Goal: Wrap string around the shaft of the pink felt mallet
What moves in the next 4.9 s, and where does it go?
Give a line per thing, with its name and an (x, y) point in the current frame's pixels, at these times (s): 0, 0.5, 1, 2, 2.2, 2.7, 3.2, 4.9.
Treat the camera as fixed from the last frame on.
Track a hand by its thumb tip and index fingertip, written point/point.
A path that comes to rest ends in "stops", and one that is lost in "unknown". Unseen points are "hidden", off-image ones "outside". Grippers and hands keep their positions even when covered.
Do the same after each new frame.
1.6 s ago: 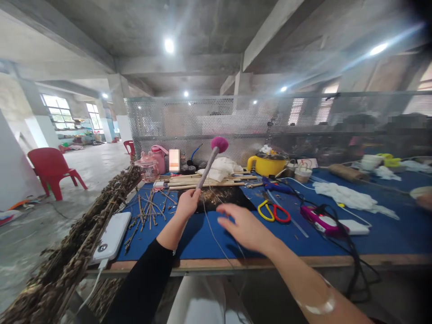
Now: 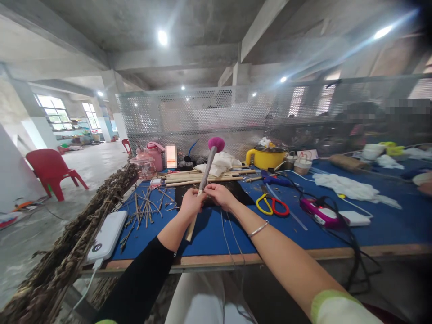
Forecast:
pink-headed wooden mallet: (203, 186) (203, 183) (208, 180) (210, 181) (212, 180) (212, 178) (210, 182) (208, 186)
thin gray string: (226, 238) (228, 239) (228, 237) (232, 235) stops

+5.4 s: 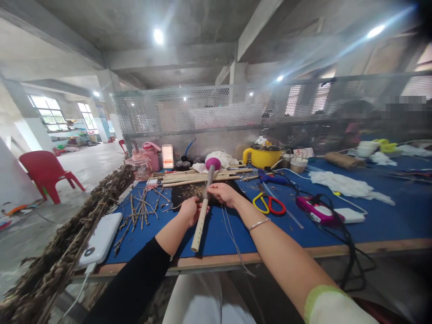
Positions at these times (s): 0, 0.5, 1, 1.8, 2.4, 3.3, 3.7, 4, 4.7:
pink-headed wooden mallet: (207, 191) (205, 191) (199, 177) (199, 186) (200, 184) (201, 185) (203, 185) (201, 181) (204, 181)
thin gray string: (231, 234) (229, 234) (237, 227) (234, 236) stops
left hand: (200, 195)/(204, 198) (207, 196)/(207, 198) (201, 191)/(197, 180) (197, 199)/(195, 192) (206, 189)/(203, 192) (206, 193)/(202, 189) (204, 192)/(206, 195) (202, 187)/(203, 194) (207, 192)/(206, 192)
right hand: (206, 189)/(208, 191) (208, 188)/(208, 190) (216, 191)/(216, 193) (200, 191)/(203, 193) (200, 186)/(204, 189) (202, 188)/(202, 190) (200, 189)/(202, 192) (201, 188)/(199, 188) (204, 186)/(202, 188)

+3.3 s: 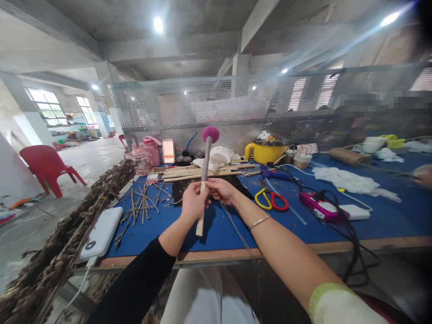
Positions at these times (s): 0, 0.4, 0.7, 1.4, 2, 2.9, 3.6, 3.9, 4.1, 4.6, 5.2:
pink-headed wooden mallet: (204, 180) (206, 180) (204, 176) (208, 177) (206, 182) (207, 185) (205, 193) (211, 212) (209, 220) (206, 214) (214, 213)
thin gray string: (236, 230) (238, 231) (236, 231) (238, 230) (236, 230) (238, 231) (242, 248) (242, 264) (235, 243) (221, 205) (224, 207)
left hand: (209, 189)/(205, 184) (208, 188)/(208, 190) (205, 182)/(206, 190) (211, 187)/(209, 187) (210, 191)/(206, 185) (212, 194)/(209, 199) (208, 210)/(208, 215) (207, 230)/(215, 238) (212, 239)/(212, 239) (213, 234)/(212, 232) (212, 229)/(211, 229)
right hand: (205, 183)/(205, 186) (203, 184)/(205, 187) (204, 183)/(202, 184) (208, 182)/(205, 183) (206, 182)/(206, 185) (205, 188)/(211, 191) (200, 199)/(205, 204) (208, 220)/(207, 224) (207, 225)/(209, 228) (204, 221)/(206, 225) (212, 217)/(208, 220)

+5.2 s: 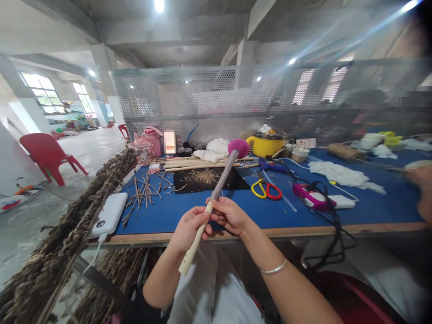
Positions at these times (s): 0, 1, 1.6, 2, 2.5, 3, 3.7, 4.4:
pink-headed wooden mallet: (213, 198) (204, 188) (205, 189) (205, 195) (206, 198) (204, 198) (205, 198) (221, 181)
thin gray string: (222, 193) (226, 226) (234, 236) (231, 233) (228, 232) (231, 226) (230, 222) (240, 202)
left hand: (211, 211)/(210, 212) (205, 198)/(206, 192) (207, 197)/(208, 196) (211, 207)/(206, 210) (211, 211)/(211, 216) (212, 209)/(206, 207) (209, 204)/(207, 203) (230, 186)/(221, 189)
right hand: (211, 201)/(208, 205) (219, 187)/(219, 181) (204, 193)/(208, 197) (203, 197)/(207, 202) (205, 200)/(210, 204) (204, 199)/(211, 203) (204, 195)/(210, 202) (221, 181)/(220, 185)

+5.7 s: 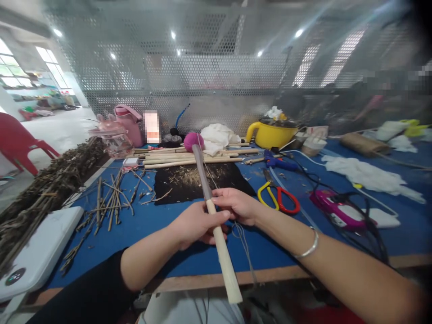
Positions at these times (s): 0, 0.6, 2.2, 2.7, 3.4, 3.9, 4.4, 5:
pink-headed wooden mallet: (209, 199) (210, 199) (203, 191) (204, 194) (205, 191) (203, 190) (201, 191) (198, 191)
thin gray string: (243, 241) (243, 238) (241, 181) (245, 199) (249, 217) (236, 226) (231, 241) (233, 239)
left hand: (231, 214)/(224, 214) (228, 208)/(226, 217) (207, 191)/(208, 204) (207, 191)/(208, 205) (206, 194)/(209, 205) (206, 191)/(208, 203) (207, 190)/(207, 207) (204, 190)/(204, 206)
right hand: (210, 201)/(208, 203) (211, 202)/(212, 205) outside unknown

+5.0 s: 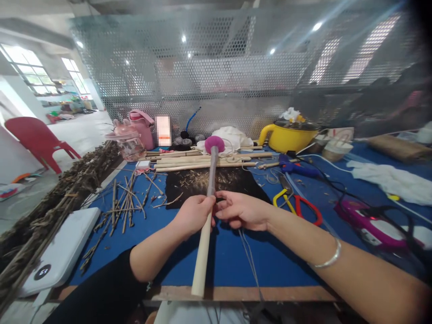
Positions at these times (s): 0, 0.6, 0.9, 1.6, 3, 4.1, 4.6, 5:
pink-headed wooden mallet: (210, 198) (216, 202) (215, 201) (220, 202) (214, 225) (206, 302) (223, 308) (213, 305)
thin gray string: (248, 252) (256, 257) (256, 257) (256, 260) (261, 288) (272, 286) (274, 281) (279, 281)
left hand: (216, 197)/(216, 213) (231, 213)/(218, 218) (229, 209)/(214, 218) (237, 214)/(228, 222) (229, 241)/(223, 240) outside outside outside
right hand: (215, 214)/(212, 201) (220, 202)/(225, 205) (220, 204)/(226, 207) (221, 200)/(222, 205) (209, 227)/(212, 233) outside/(205, 318) outside outside

